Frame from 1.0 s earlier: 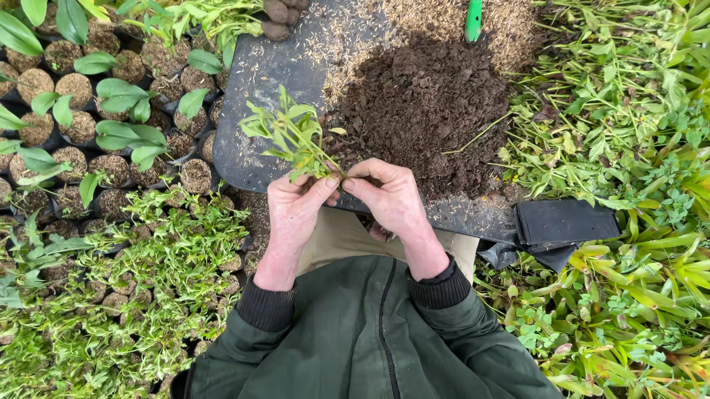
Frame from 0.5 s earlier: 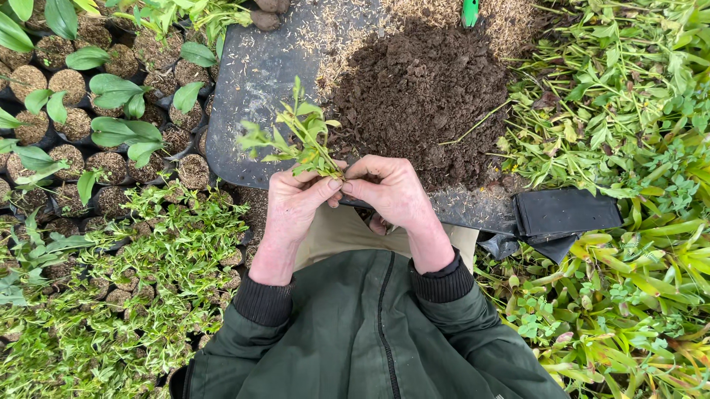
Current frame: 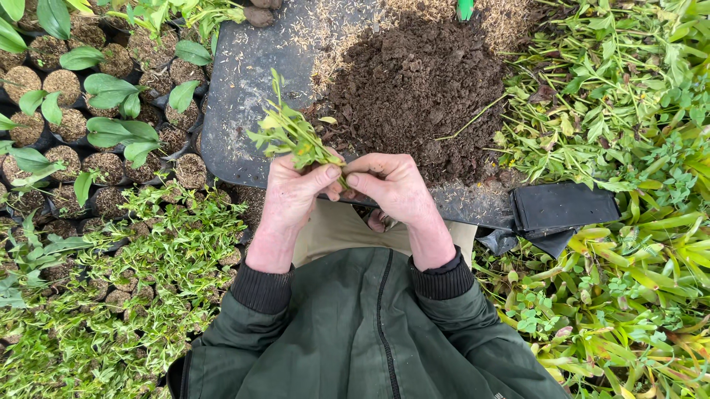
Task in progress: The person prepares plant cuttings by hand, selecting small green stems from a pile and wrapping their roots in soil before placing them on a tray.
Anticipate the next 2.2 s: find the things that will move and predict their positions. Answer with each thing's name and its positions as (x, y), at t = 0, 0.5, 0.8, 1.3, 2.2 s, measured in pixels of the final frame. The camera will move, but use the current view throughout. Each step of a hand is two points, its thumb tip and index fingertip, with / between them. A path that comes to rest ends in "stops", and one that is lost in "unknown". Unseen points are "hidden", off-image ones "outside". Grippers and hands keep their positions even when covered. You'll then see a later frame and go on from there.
bunch of leafy green cuttings: (295, 134) (322, 95) (343, 79) (362, 76) (295, 94)
thin bare green stem: (472, 121) (472, 121) (472, 121) (472, 121) (500, 109)
left hand: (338, 168)/(337, 159) (368, 132)/(371, 117) (387, 125)/(389, 115) (408, 115)/(405, 113) (345, 122)/(347, 118)
right hand: (345, 178)/(340, 171) (371, 149)/(376, 138) (384, 139)/(389, 127) (404, 139)/(409, 123) (478, 135)/(468, 136)

